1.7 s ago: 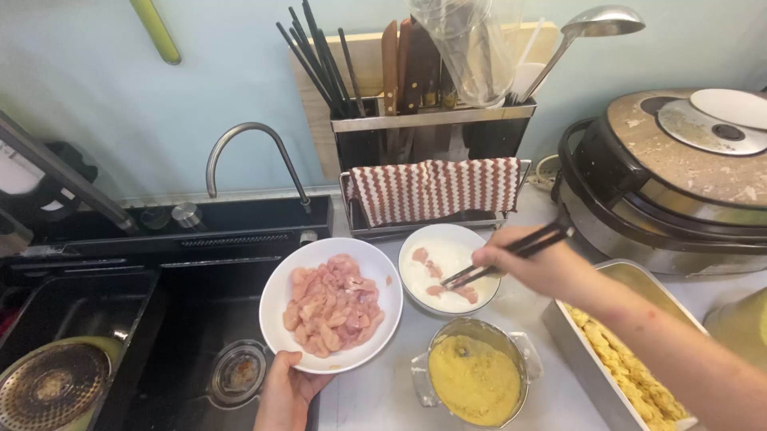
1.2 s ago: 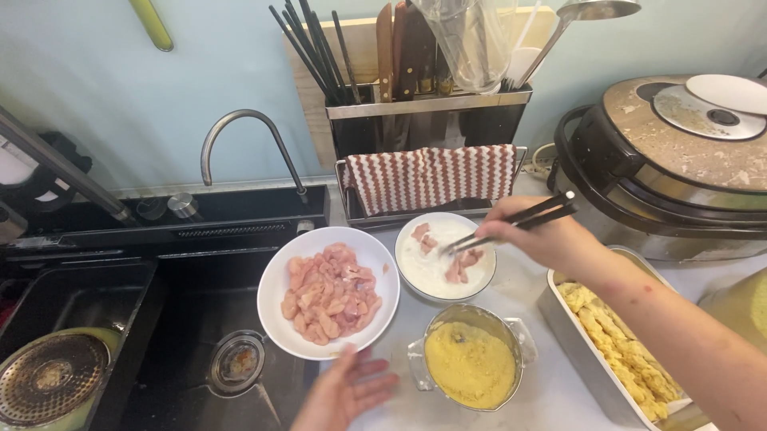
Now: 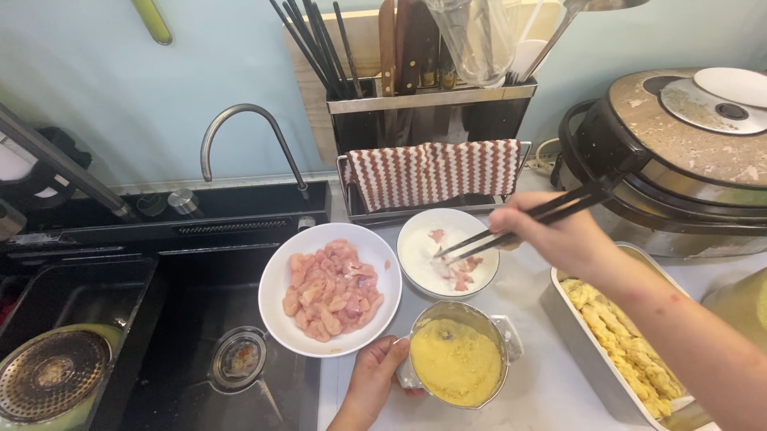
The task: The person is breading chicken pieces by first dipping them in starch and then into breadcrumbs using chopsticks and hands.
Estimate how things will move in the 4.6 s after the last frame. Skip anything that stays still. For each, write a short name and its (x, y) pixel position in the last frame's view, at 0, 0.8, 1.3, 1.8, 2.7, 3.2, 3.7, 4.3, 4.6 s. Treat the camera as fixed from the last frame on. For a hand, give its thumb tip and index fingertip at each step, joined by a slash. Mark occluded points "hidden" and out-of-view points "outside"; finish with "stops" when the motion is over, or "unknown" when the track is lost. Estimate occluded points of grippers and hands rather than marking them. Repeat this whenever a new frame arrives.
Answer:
pair of black chopsticks: (523, 221) (529, 215) (531, 215) (514, 234) (536, 227) (562, 229) (560, 229) (632, 226) (635, 224)
chicken piece: hidden hidden hidden hidden hidden hidden (442, 229) (480, 221) (478, 220)
right hand: (494, 223)/(490, 229) (503, 204)/(499, 219) (509, 194)/(504, 216) (501, 215)/(491, 238) (563, 192)/(533, 223) (568, 199)/(550, 224) (587, 201)/(549, 224) (645, 189)/(598, 219) (658, 187)/(608, 215)

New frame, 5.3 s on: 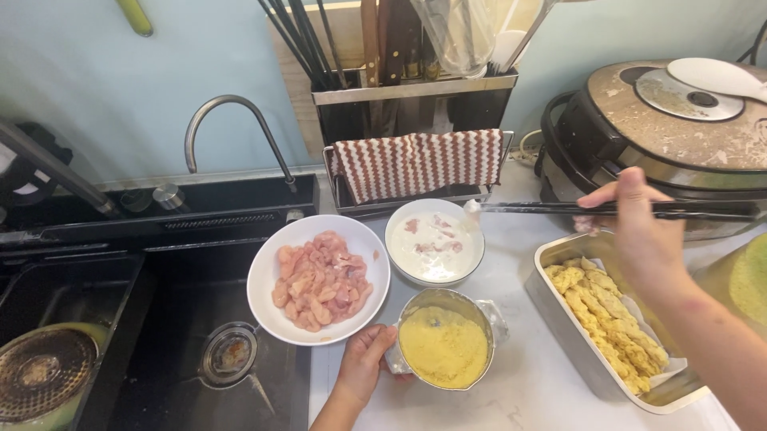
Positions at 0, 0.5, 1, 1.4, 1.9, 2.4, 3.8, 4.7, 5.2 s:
pair of black chopsticks: (611, 208) (525, 302) (453, 191) (421, 178) stops
chicken piece: (471, 214) (438, 342) (432, 337) (432, 337) hidden hidden hidden hidden (434, 328)
right hand: (628, 172)/(589, 208) (504, 288)/(500, 309) (436, 129)/(446, 180) (429, 211)/(434, 208) (435, 363)/(428, 350) (434, 354)/(422, 300) (432, 357)/(415, 336) (428, 354)/(412, 328) (437, 312)/(416, 309)

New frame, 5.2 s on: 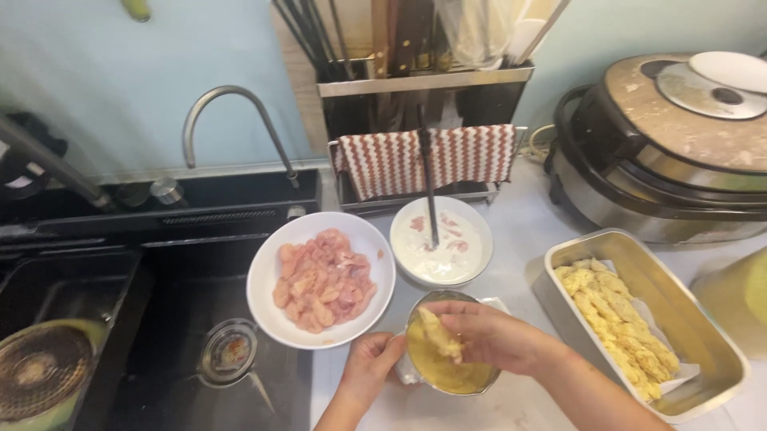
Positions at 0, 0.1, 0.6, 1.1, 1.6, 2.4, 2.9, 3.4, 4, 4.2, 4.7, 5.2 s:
pair of black chopsticks: (428, 177) (428, 177) (428, 177) (428, 177) (468, 185) (503, 216) (495, 248) (520, 212) (586, 199) (604, 199) (618, 200) (616, 204)
chicken piece: (440, 334) (435, 328) (590, 264) hidden hidden hidden hidden hidden hidden hidden hidden hidden
chicken piece: hidden hidden hidden hidden hidden hidden hidden (412, 220) (461, 211) (463, 206) (466, 213) (477, 220)
right hand: (444, 317)/(421, 314) (427, 349)/(414, 329) (589, 268)/(573, 256) (534, 211)/(523, 209) (442, 179)/(452, 201) (498, 194)/(485, 214) (464, 263)/(457, 244) (543, 185)/(514, 207) (584, 169)/(557, 196) (608, 164)/(572, 194) (617, 166)/(582, 196) (603, 168)/(577, 201)

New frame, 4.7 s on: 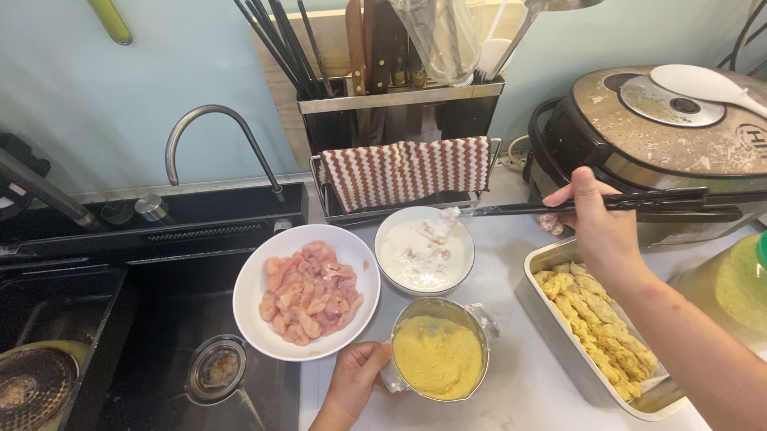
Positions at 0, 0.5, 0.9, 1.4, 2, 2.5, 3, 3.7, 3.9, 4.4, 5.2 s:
pair of black chopsticks: (587, 205) (586, 208) (589, 237) (507, 251) (412, 189) stops
chicken piece: (448, 220) (459, 226) (447, 289) (427, 349) (427, 349) hidden hidden hidden hidden hidden hidden
right hand: (584, 173)/(555, 202) (572, 174)/(551, 206) (596, 194)/(574, 235) (478, 241)/(469, 265) (410, 206)/(421, 205) (433, 373)/(426, 372) (421, 364)/(406, 322) (420, 360)/(408, 324) (420, 364)/(406, 336) (419, 360)/(404, 328) (415, 358)/(401, 329)

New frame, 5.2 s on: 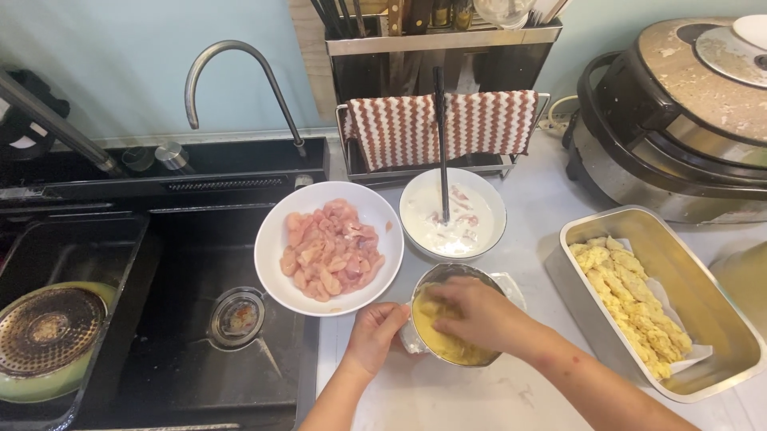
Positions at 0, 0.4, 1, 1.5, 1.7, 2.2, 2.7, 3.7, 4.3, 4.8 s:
pair of black chopsticks: (442, 145) (442, 145) (442, 145) (442, 145) (442, 145) (442, 145) (441, 151) (552, 168) (572, 175) (629, 172)
chicken piece: hidden hidden hidden (448, 306) (526, 262) (617, 243) hidden hidden hidden hidden
chicken piece: hidden hidden hidden hidden hidden hidden hidden (433, 197) (444, 200) (469, 181)
right hand: (438, 327)/(424, 297) (439, 328)/(428, 303) (440, 327)/(427, 299) (449, 321)/(436, 303) (522, 280)/(502, 262) (627, 253)/(621, 231) (427, 157)/(451, 164) (570, 128)/(544, 164) (599, 136)/(565, 172) (660, 132)/(612, 167)

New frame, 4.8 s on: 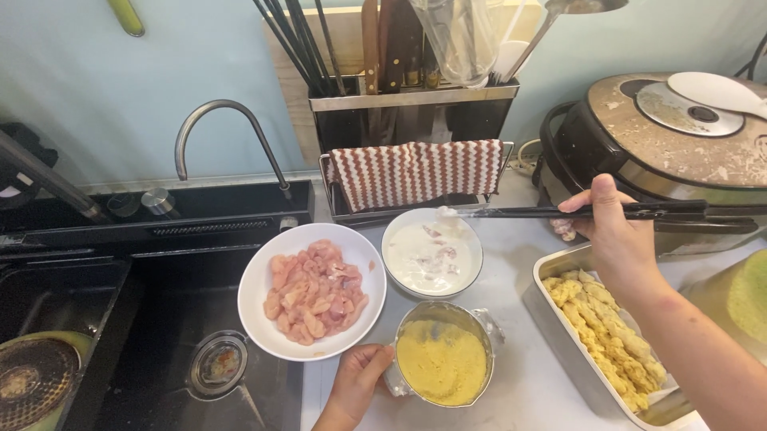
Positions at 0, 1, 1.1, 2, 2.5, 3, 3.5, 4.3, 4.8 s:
pair of black chopsticks: (585, 213) (605, 216) (606, 216) (530, 251) (425, 190) (418, 190) stops
chicken piece: (447, 220) (469, 228) (470, 230) (431, 347) (431, 347) hidden hidden hidden hidden
right hand: (606, 180)/(570, 209) (594, 186)/(570, 211) (592, 187)/(572, 211) (521, 232)/(508, 257) (414, 170)/(431, 199) (433, 368)/(434, 372) (426, 361)/(414, 324) (424, 368)/(411, 337) (422, 358)/(410, 334)

